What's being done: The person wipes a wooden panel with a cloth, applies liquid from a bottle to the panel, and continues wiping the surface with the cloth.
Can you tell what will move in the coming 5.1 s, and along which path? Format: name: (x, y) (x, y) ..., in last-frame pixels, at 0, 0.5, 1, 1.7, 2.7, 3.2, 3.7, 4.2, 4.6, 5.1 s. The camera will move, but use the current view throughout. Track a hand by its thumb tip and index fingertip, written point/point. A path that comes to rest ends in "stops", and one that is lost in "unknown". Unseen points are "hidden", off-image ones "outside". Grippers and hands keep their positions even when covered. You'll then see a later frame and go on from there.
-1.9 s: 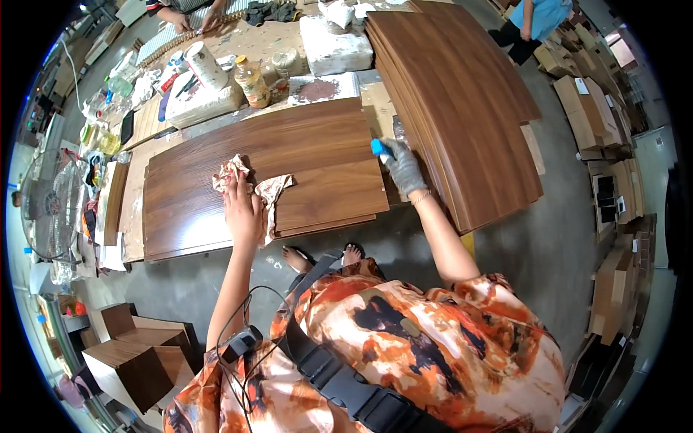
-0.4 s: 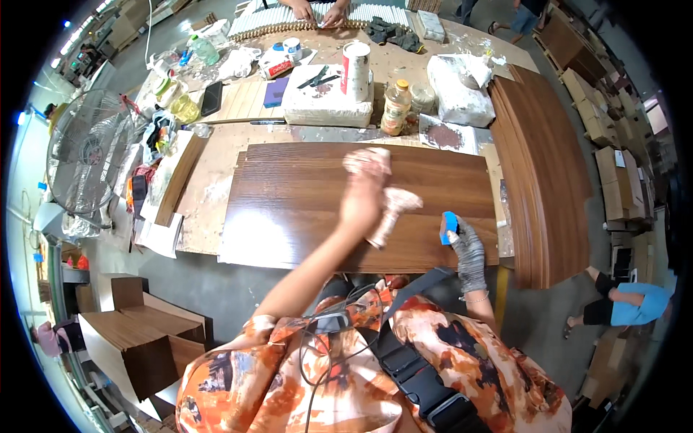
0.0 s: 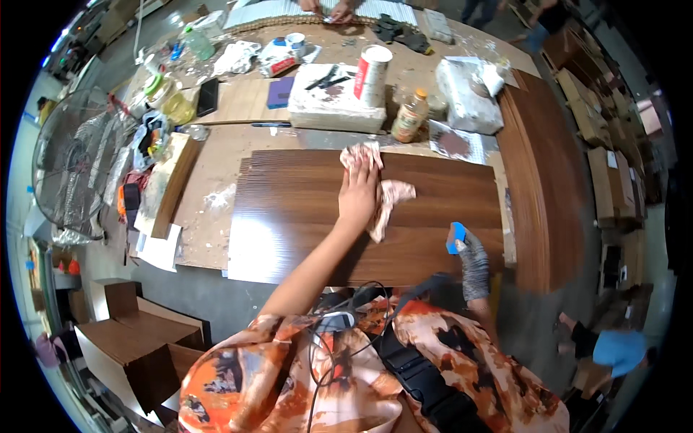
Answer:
patterned cloth rag: (377, 180) (265, 223) (267, 222) (267, 223) (473, 206) (474, 190) (330, 168) (431, 199) (446, 229) (284, 173)
small blue block: (456, 237) (272, 141) (283, 146) (444, 155) (498, 206) (500, 206) (500, 205) (502, 207) (503, 208) (501, 197)
left hand: (379, 188)/(375, 166) (270, 229)/(255, 213) (270, 230)/(256, 214) (266, 230)/(254, 214) (466, 213)/(473, 192) (468, 197)/(474, 179) (340, 168)/(333, 148) (421, 205)/(431, 186) (432, 234)/(442, 219) (283, 172)/(272, 159)
right hand: (455, 241)/(458, 227) (272, 146)/(275, 138) (279, 148)/(287, 143) (446, 158)/(448, 152) (501, 207)/(501, 202) (502, 206)/(502, 200) (507, 210)/(508, 204) (505, 208)/(510, 202) (505, 208)/(509, 204) (497, 196)/(504, 194)

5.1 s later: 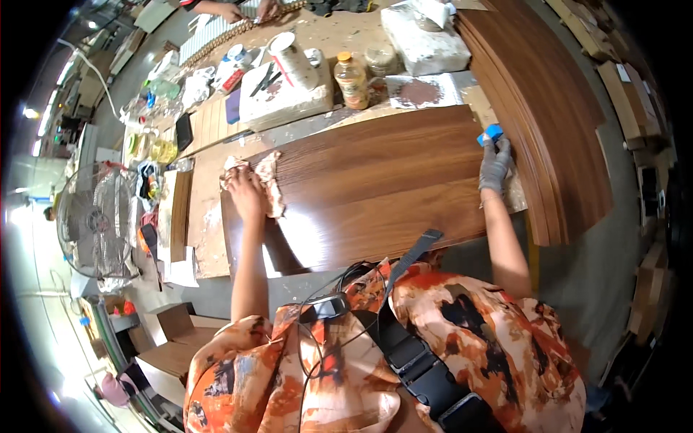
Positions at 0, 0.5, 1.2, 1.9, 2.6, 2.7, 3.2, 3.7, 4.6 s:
patterned cloth rag: (258, 175) (264, 275) (216, 245) (193, 229) (213, 284) (224, 294) (251, 281) (275, 273) (304, 221)
small blue block: (491, 134) (490, 115) (515, 115) (587, 106) (550, 175) (537, 200) (499, 188) (515, 178) (404, 135)
brown wooden panel: (357, 189) (357, 189) (366, 198) (342, 165) (344, 198) (345, 190) (342, 183) (347, 180) (374, 197)
left hand: (256, 176)/(244, 167) (256, 279)/(250, 267) (198, 229)/(199, 226) (163, 212)/(169, 219) (168, 272)/(176, 257) (185, 279)/(193, 267) (223, 268)/(230, 257) (243, 257)/(255, 251) (326, 240)/(306, 216)
right hand: (485, 135)/(494, 129) (490, 109)/(492, 115) (520, 107)/(511, 115) (599, 105)/(587, 99) (570, 176)/(547, 161) (558, 200)/(537, 185) (516, 186)/(497, 184) (523, 171)/(516, 175) (412, 128)/(409, 125)

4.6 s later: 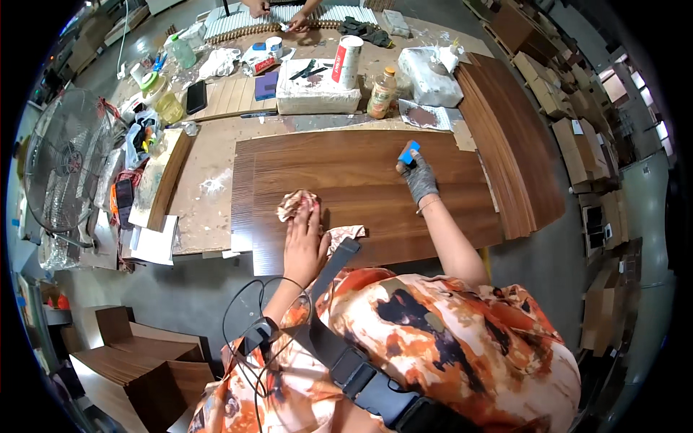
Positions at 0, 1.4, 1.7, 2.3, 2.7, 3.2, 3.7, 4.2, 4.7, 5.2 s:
patterned cloth rag: (310, 212) (471, 184) (365, 213) (375, 219) (378, 223) (414, 232) (515, 242) (454, 181) (306, 237) (413, 239)
small blue block: (409, 153) (416, 121) stops
brown wooden panel: (374, 204) (366, 204) (366, 204) (366, 204) (366, 204) (366, 204) (366, 204) (366, 204) (366, 204) (356, 219)
left hand: (328, 234)/(314, 207) (275, 233)/(265, 212) (295, 225)/(281, 202) (342, 212)/(340, 189) (298, 221)/(296, 192) (263, 268)/(282, 231) (316, 290)/(332, 267) (229, 310)/(227, 300) (237, 281)/(248, 277) (238, 258)/(245, 255)
right hand: (413, 150)/(409, 148) (457, 172)/(469, 160) (362, 208)/(366, 194) (363, 227)/(374, 202) (366, 238)/(374, 220) (386, 252)/(382, 235) (514, 231)/(516, 219) (433, 180)/(428, 171) (275, 275)/(258, 260) (373, 240)/(372, 226)

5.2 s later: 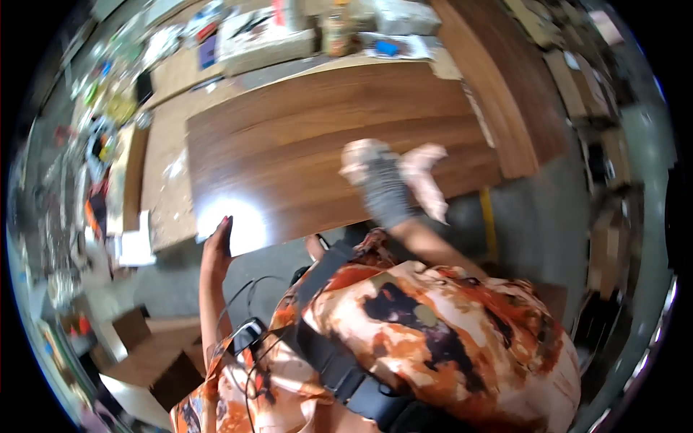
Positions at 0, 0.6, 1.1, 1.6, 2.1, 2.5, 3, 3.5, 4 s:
patterned cloth rag: (403, 168) (495, 176) (471, 159) (477, 166) (496, 183) (503, 209) (506, 220) (488, 157) (472, 134)
brown wooden panel: (341, 157) (346, 149) (335, 145) (340, 147) (348, 151) (345, 157) (354, 164) (352, 139) (351, 120)
left hand: (221, 222)/(230, 217) (204, 212)/(221, 222) (191, 227)/(200, 241) (204, 234)/(211, 241) (164, 221)/(167, 204) (173, 202)/(182, 192) (180, 165)/(188, 151) (176, 178)/(188, 157) (96, 196)/(92, 181)
right hand: (358, 175)/(355, 160) (497, 164)/(503, 154) (470, 142)/(470, 136) (484, 144)/(475, 149) (510, 169)/(517, 164) (517, 189)/(520, 181) (537, 207)/(536, 193) (516, 144)/(511, 131) (496, 107)/(489, 102)

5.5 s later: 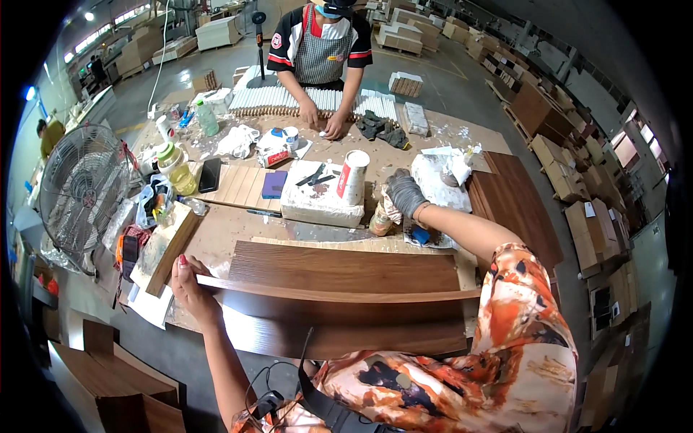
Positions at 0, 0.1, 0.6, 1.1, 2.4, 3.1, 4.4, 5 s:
patterned cloth rag: (394, 201) (398, 205) (408, 218) (449, 194) (589, 294) (415, 208) (474, 230) (439, 308)
brown wooden panel: (341, 309) (344, 309) (346, 313) (360, 321) (382, 317) (361, 326) (371, 296) (342, 309)
plastic bottle with orange cap: (383, 214) (389, 216) (388, 218) (403, 192) (647, 242) (404, 217) (394, 212) (394, 212)
left hand: (180, 259)/(196, 272) (182, 259)/(198, 273) (178, 269)/(193, 284) (173, 278)/(190, 292) (161, 268)/(177, 275) (170, 284)/(189, 294) (166, 259)/(182, 270) (235, 290)/(232, 268)
right hand: (391, 190)/(391, 185) (392, 192)/(391, 187) (391, 200)/(399, 190) (446, 169)/(447, 156) (631, 271)/(631, 260) (403, 191)/(404, 178) (465, 224)/(455, 190) (423, 313)/(439, 264)

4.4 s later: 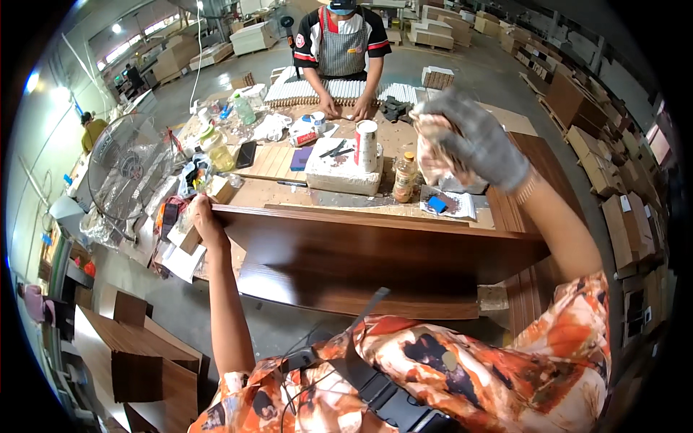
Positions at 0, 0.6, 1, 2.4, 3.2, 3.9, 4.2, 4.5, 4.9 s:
patterned cloth rag: (437, 146) (419, 231) (360, 223) (286, 233) (524, 249) (528, 234) (564, 244) (540, 238) (561, 244)
brown wooden panel: (374, 244) (338, 243) (319, 241) (374, 251) (382, 246) (386, 242) (404, 242) (390, 240) (400, 241)
left hand: (197, 197)/(208, 207) (250, 224)/(250, 208) (255, 231)/(257, 216) (242, 225)/(248, 215) (208, 194)/(219, 189) (204, 192)/(214, 185) (212, 185)/(224, 179) (203, 190)/(212, 185) (229, 180)/(238, 179)
right hand: (425, 139)/(413, 113) (403, 234)/(418, 189) (352, 228)/(363, 200) (292, 212)/(296, 203) (526, 217)/(526, 218) (542, 218)/(541, 218) (579, 228)/(576, 226) (556, 214)/(554, 213) (588, 221)/(582, 221)

